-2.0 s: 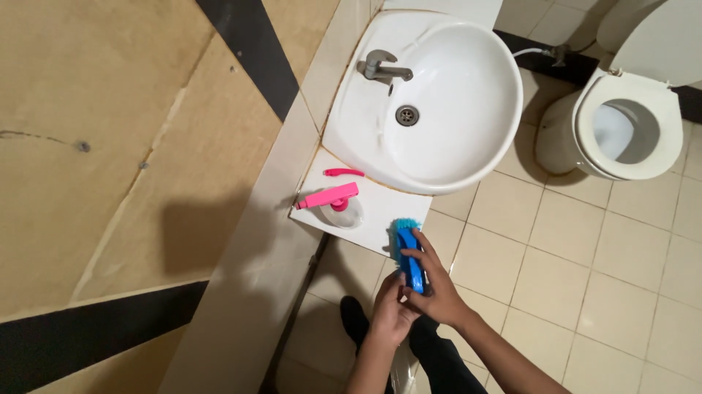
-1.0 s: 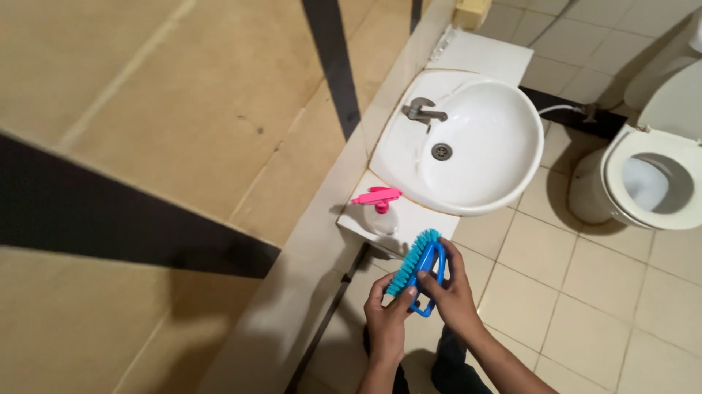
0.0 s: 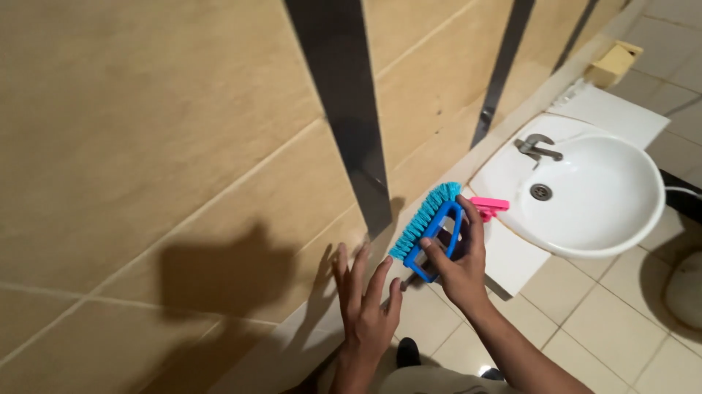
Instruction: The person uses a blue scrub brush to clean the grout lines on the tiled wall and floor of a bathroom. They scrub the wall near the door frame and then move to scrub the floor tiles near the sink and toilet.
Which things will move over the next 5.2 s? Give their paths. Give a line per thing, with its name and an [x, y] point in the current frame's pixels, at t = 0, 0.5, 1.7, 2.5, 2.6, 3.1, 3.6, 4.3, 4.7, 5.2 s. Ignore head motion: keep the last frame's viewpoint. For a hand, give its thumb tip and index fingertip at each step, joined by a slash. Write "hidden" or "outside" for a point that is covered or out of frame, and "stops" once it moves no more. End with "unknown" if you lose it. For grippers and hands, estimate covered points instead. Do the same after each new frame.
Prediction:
blue scrub brush: [429, 229] [381, 222] [362, 200] [375, 192] [377, 192] [384, 190] [383, 189] [354, 221] [319, 252] [318, 267]
left hand: [397, 280]/[388, 259] [356, 259]/[353, 246] [340, 232]/[321, 216] [363, 224]/[346, 202] [358, 214]/[349, 197] [374, 204]/[374, 199] [385, 209]/[381, 202] [348, 239]/[347, 233] [318, 271]/[313, 267] [309, 285]/[305, 274]
right hand: [424, 243]/[457, 198] [376, 233]/[413, 191] [376, 228]/[389, 165] [389, 186]/[397, 160] [395, 188]/[387, 177] [395, 184]/[389, 181] [391, 189]/[386, 185] [376, 219]/[360, 214] [352, 247]/[329, 247] [350, 269]/[333, 257]

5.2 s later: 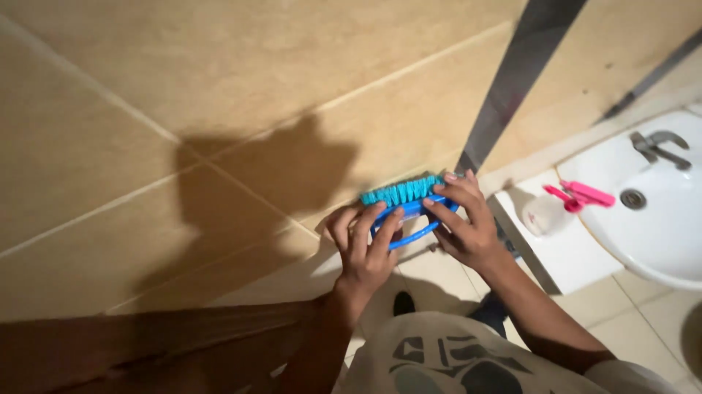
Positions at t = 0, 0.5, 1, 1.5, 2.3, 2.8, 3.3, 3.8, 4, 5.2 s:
blue scrub brush: [408, 207] [489, 227] [676, 312] outside outside outside outside outside outside outside
left hand: [395, 223]/[399, 211] [473, 234]/[482, 222] [644, 314]/[681, 308] outside outside outside outside outside outside outside
right hand: [435, 219]/[427, 202] [505, 248]/[514, 227] [687, 340]/outside outside outside outside outside outside outside outside

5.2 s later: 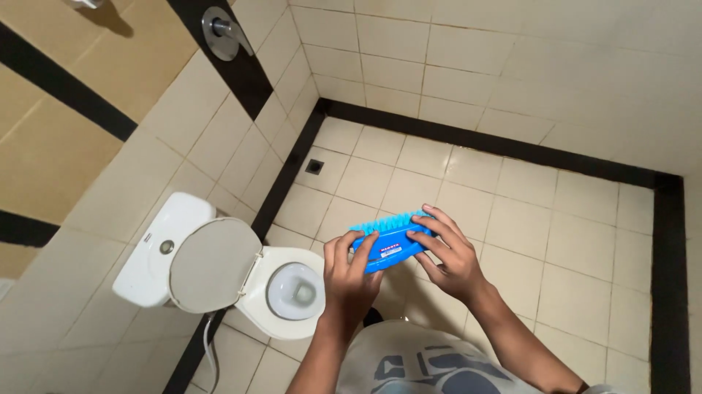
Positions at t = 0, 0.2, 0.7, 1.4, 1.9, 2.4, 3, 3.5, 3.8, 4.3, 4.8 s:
blue scrub brush: [391, 239] [384, 224] [399, 185] [486, 90] [470, 42] outside outside outside outside outside outside
left hand: [377, 266]/[375, 234] [372, 248]/[369, 217] [385, 207]/[389, 175] [467, 114]/[472, 80] [454, 69]/[458, 34] [415, 13]/outside outside outside outside outside outside
right hand: [413, 250]/[410, 232] [405, 237]/[402, 218] [422, 201]/[418, 179] [505, 100]/[506, 81] [486, 52]/[487, 29] [443, 5]/outside outside outside outside outside outside

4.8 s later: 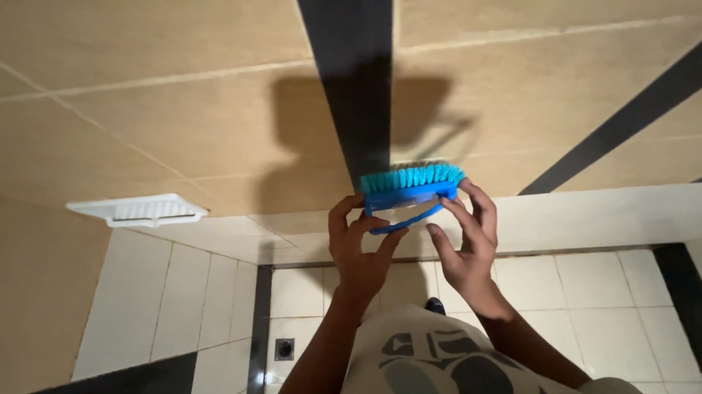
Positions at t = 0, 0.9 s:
blue scrub brush: [410, 194] [393, 184]
left hand: [403, 229]/[383, 222] [384, 218]/[361, 204]
right hand: [430, 226]/[440, 200] [407, 210]/[429, 180]

